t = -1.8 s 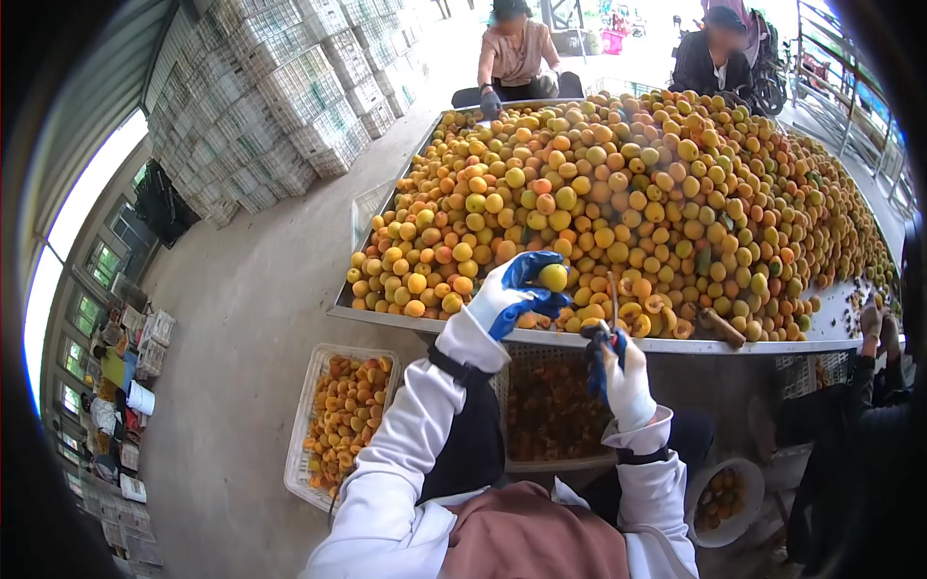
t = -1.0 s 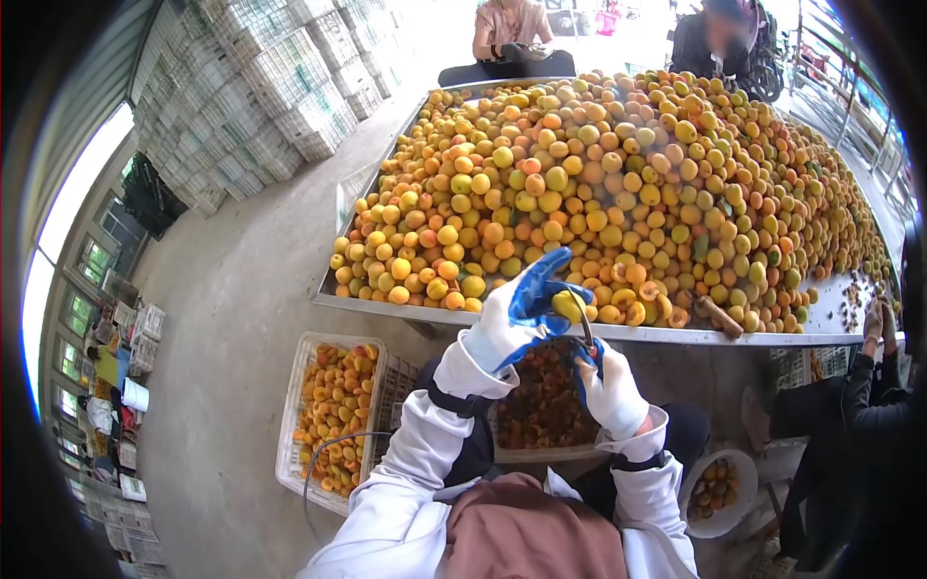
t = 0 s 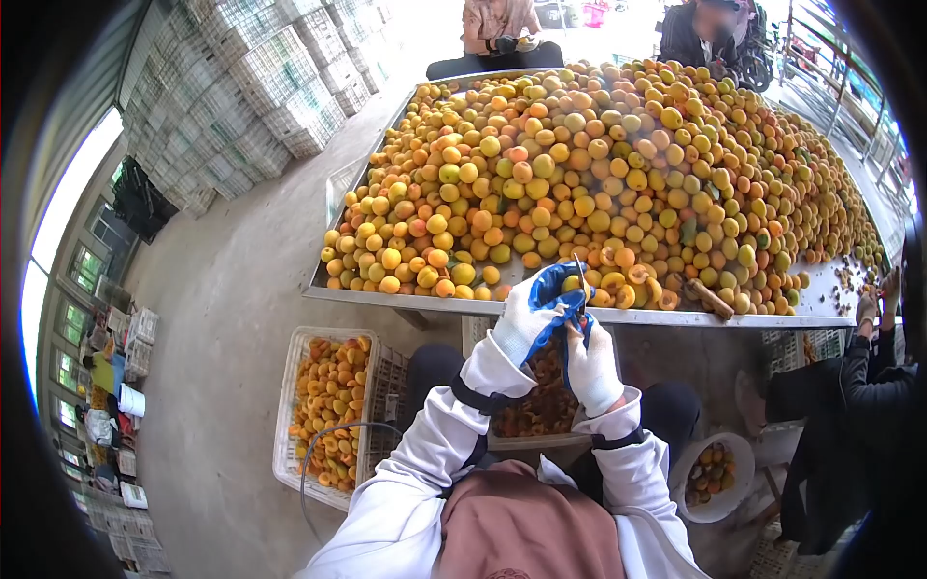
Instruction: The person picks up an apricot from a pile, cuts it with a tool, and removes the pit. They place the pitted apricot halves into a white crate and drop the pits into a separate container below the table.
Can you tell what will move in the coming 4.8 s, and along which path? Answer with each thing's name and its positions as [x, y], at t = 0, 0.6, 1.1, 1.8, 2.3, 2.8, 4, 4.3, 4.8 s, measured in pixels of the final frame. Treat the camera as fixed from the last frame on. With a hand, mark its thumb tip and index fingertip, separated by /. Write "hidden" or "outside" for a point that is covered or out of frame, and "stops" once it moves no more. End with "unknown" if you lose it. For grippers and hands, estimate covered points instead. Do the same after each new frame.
small curved knife: [585, 298] [585, 288] [584, 300] [585, 296] [612, 287] [602, 250] [614, 271] [582, 272] [589, 272]
yellow-green apricot: [574, 288] [573, 289] [578, 289] [580, 294] [562, 269] [578, 282] hidden hidden hidden
left hand: [574, 288]/[581, 277] [588, 281]/[587, 290] [573, 281]/[586, 282] [588, 282]/[589, 293] [558, 262]/[570, 268] [574, 271]/[576, 269] [372, 323]/[361, 301] [499, 290]/[489, 278] [511, 282]/[498, 266]
right hand: [571, 320]/[559, 319] [566, 320]/[552, 322] [571, 317]/[556, 326] [571, 314]/[555, 320] [590, 302]/[584, 307] [592, 264]/[583, 278] [589, 285]/[585, 282] [573, 293]/[579, 290] [582, 291]/[584, 289]

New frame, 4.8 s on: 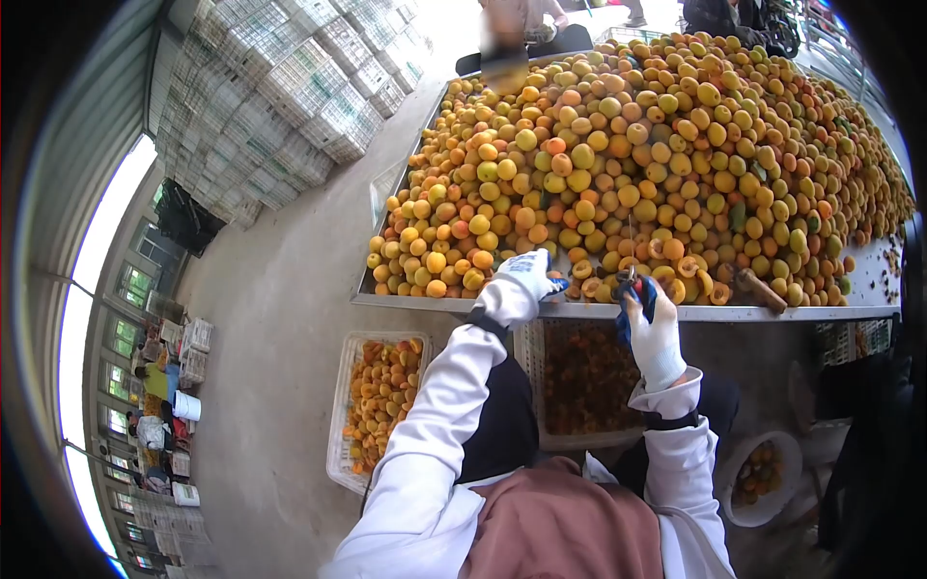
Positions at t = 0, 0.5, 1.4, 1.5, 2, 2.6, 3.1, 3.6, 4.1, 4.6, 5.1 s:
small curved knife: [634, 271] [601, 305] [606, 292] [602, 289] [606, 296] [613, 292] [606, 291] [611, 286] [612, 291] [571, 309] [576, 285]
orange apricot: [555, 279] [563, 268] [596, 277] [592, 277] [590, 280] [590, 293] hidden hidden hidden hidden hidden
left hand: [557, 282]/[543, 266] [568, 285]/[570, 249] [602, 281]/[609, 267] [601, 277]/[606, 267] [589, 286]/[603, 266] [600, 290]/[604, 289] [600, 298]/[609, 306] [583, 309]/[594, 304] [588, 307]/[589, 304] [555, 335]/[558, 332] [541, 335]/[547, 331]
right hand: [628, 292]/[629, 289] [600, 325]/[598, 320] [600, 323]/[592, 312] [593, 322]/[583, 313] [597, 324]/[582, 326] [608, 326]/[600, 322] [606, 324]/[597, 339] [612, 331]/[604, 326] [610, 332]/[603, 326] [578, 360]/[581, 341] [567, 363]/[560, 349]

